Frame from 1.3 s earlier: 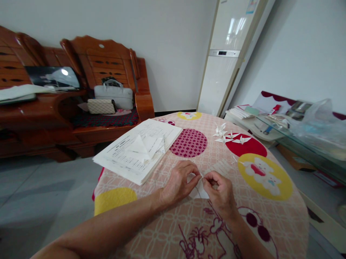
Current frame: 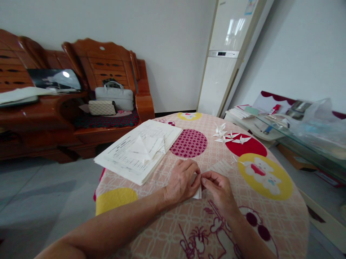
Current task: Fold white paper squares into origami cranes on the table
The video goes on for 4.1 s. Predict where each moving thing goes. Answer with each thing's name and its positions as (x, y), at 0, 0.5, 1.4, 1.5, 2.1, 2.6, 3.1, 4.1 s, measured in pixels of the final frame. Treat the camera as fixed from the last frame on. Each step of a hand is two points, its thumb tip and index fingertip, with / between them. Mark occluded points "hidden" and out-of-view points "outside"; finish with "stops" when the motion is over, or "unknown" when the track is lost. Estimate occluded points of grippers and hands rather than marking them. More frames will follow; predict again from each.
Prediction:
white folded paper square: (198, 191) (200, 190) (201, 191) (201, 191) (202, 195) (198, 190) (204, 187) (202, 182)
right hand: (202, 179)/(200, 181) (202, 178)/(202, 180) (209, 183)/(205, 181) (208, 182)/(205, 181) (206, 181)/(206, 180) (204, 182)/(205, 180) (207, 178)/(207, 182) (207, 173)/(207, 180)

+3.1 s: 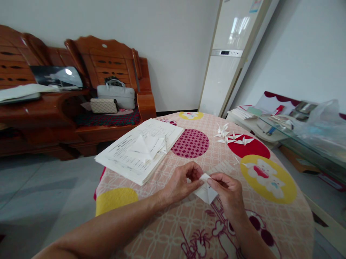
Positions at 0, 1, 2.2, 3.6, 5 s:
white folded paper square: (206, 189) (203, 183) stops
left hand: (205, 182)/(202, 177) (198, 179)/(197, 175) (191, 181)/(203, 184) (195, 186)/(205, 186) (192, 195)/(201, 186)
right hand: (209, 180)/(208, 184) (209, 175)/(208, 181) (203, 183)/(209, 194) (207, 182)/(210, 188) (208, 184)/(211, 189)

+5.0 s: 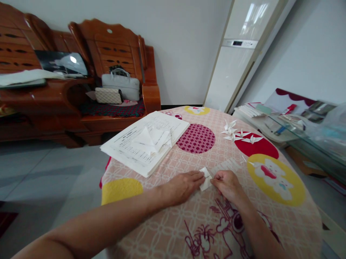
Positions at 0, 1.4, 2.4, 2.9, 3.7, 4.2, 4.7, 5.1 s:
left hand: (196, 190)/(206, 182) (198, 188)/(207, 187) (197, 188)/(207, 192) (190, 188)/(202, 194) (191, 188)/(207, 195) (194, 186)/(196, 190) (197, 171)/(196, 171) (201, 177)/(197, 176)
right hand: (212, 180)/(216, 186) (212, 184)/(207, 188) (207, 177)/(203, 177) (206, 179)/(202, 177) (213, 189)/(205, 189) (211, 180)/(210, 186) (211, 178)/(210, 182) (209, 177)/(208, 175)

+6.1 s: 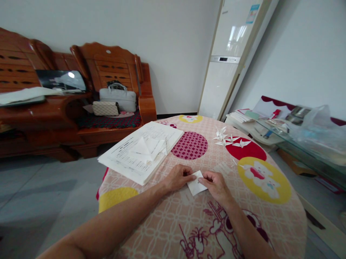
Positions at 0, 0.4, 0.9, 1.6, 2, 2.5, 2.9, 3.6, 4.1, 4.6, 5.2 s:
left hand: (196, 177)/(189, 182) (197, 176)/(194, 181) (197, 175)/(192, 181) (198, 174)/(193, 181) (198, 173)/(192, 181) (197, 173)/(193, 181) (197, 173)/(192, 181) (197, 172)/(196, 177) (198, 173)/(196, 178) (196, 177)/(195, 181) (200, 174)/(196, 177)
right hand: (200, 179)/(205, 185) (199, 180)/(205, 185) (199, 179)/(205, 185) (199, 179)/(206, 185) (199, 178)/(205, 185) (200, 177)/(204, 185) (201, 176)/(204, 184) (208, 172)/(208, 179) (206, 172)/(207, 179) (202, 176)/(206, 184) (203, 175)/(204, 183)

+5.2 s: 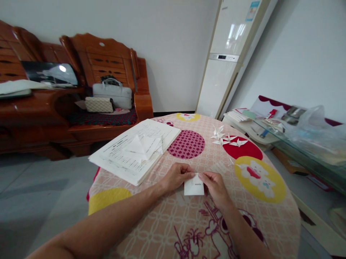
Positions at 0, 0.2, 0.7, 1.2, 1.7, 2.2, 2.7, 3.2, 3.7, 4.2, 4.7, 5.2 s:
white folded paper square: (194, 185) (190, 178) (191, 180) (192, 178) (191, 180) (193, 179) stops
left hand: (196, 174)/(192, 177) (193, 168)/(189, 172) (193, 180)/(195, 170) (189, 176)/(194, 163) (189, 179)/(193, 183) (191, 186)/(194, 185) (191, 185)/(193, 186) (191, 183)/(190, 186) (190, 179)/(189, 181) stops
right hand: (200, 175)/(201, 184) (196, 179)/(199, 188) (197, 175)/(199, 185) (203, 177)/(201, 178) (202, 185)/(191, 185) (200, 187)/(193, 184) (197, 187)/(192, 187) (197, 184)/(194, 187) (197, 182)/(196, 186) stops

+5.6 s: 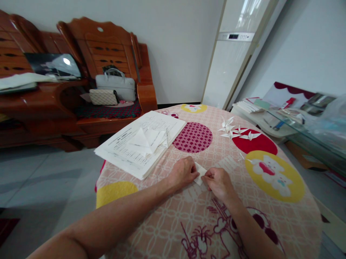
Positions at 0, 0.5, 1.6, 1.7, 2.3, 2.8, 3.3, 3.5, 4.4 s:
white folded paper square: (200, 173) (200, 174) (200, 174) (201, 174) (200, 174) (196, 172) (195, 172) (195, 173) (192, 172)
left hand: (196, 172)/(193, 174) (196, 172)/(193, 174) (197, 173)/(194, 175) (197, 173)/(194, 175) (196, 172)/(194, 175) (187, 175)/(189, 174) (184, 173)/(188, 173) (186, 171)/(188, 173) (181, 173)/(185, 176)
right hand: (204, 177)/(205, 181) (205, 177)/(205, 184) (205, 178)/(204, 184) (205, 178)/(204, 184) (205, 170)/(203, 171) (201, 175)/(198, 174) (199, 175)/(195, 175) (199, 175)/(194, 176) (194, 175)/(194, 177)

